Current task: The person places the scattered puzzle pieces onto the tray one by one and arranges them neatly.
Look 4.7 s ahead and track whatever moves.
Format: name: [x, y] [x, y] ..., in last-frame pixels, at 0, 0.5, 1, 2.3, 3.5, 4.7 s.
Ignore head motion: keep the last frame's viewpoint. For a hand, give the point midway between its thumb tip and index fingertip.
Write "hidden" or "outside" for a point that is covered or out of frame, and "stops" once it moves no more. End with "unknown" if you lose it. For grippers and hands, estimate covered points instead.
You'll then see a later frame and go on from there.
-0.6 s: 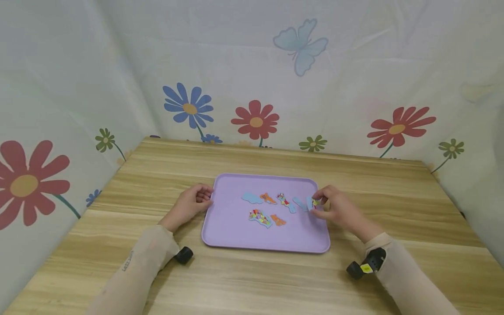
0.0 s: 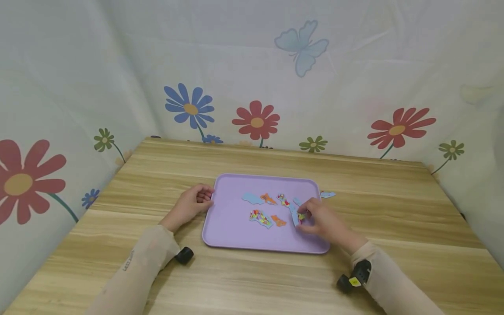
blue puzzle piece with multicolored pattern: [299, 217] [293, 223] stops
right hand: [293, 219] [288, 223] [286, 224] [305, 198] [322, 190] [319, 193]

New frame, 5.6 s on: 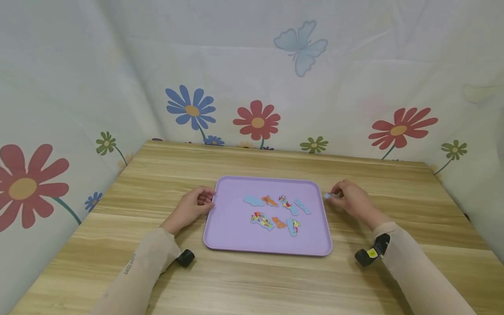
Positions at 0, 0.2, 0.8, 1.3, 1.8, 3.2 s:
narrow light blue puzzle piece: [329, 196] [327, 199] [320, 207] [312, 214] [310, 218] [309, 221]
right hand: [324, 196] [322, 198] [314, 206] [304, 213] [301, 217] [301, 218]

